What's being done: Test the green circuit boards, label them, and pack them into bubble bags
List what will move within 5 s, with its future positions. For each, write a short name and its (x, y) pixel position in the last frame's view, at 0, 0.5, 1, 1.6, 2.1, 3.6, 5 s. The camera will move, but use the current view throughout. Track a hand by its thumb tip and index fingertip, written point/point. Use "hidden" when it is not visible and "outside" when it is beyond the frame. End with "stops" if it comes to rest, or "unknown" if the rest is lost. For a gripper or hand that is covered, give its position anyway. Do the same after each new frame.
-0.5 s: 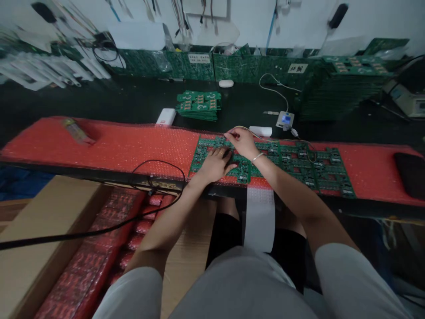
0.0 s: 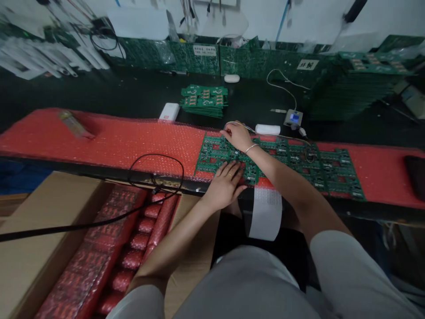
test probe connector with thin wires: (226, 131) (227, 131) (227, 130) (227, 130) (227, 131) (223, 155) (224, 154)
left hand: (247, 186)/(246, 171) (254, 197)/(256, 188) (258, 199)/(258, 196) (263, 200)/(263, 201) (221, 148)/(223, 150) (201, 158)/(210, 148) (261, 205)/(262, 200)
right hand: (221, 130)/(225, 135) (221, 131)/(224, 135) (221, 131)/(224, 134) (222, 131)/(224, 133) (222, 132)/(223, 134) (214, 158)/(219, 161) (214, 158)/(219, 160)

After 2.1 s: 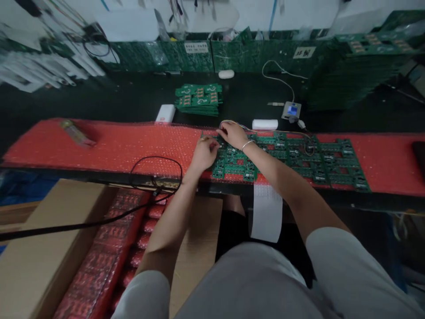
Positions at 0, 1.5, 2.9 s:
test probe connector with thin wires: (222, 129) (220, 153) (221, 152)
left hand: (217, 146)/(220, 149) (198, 158)/(206, 147) (260, 202)/(261, 197)
right hand: (218, 130)/(220, 132) (211, 158)/(216, 159) (211, 157)/(216, 159)

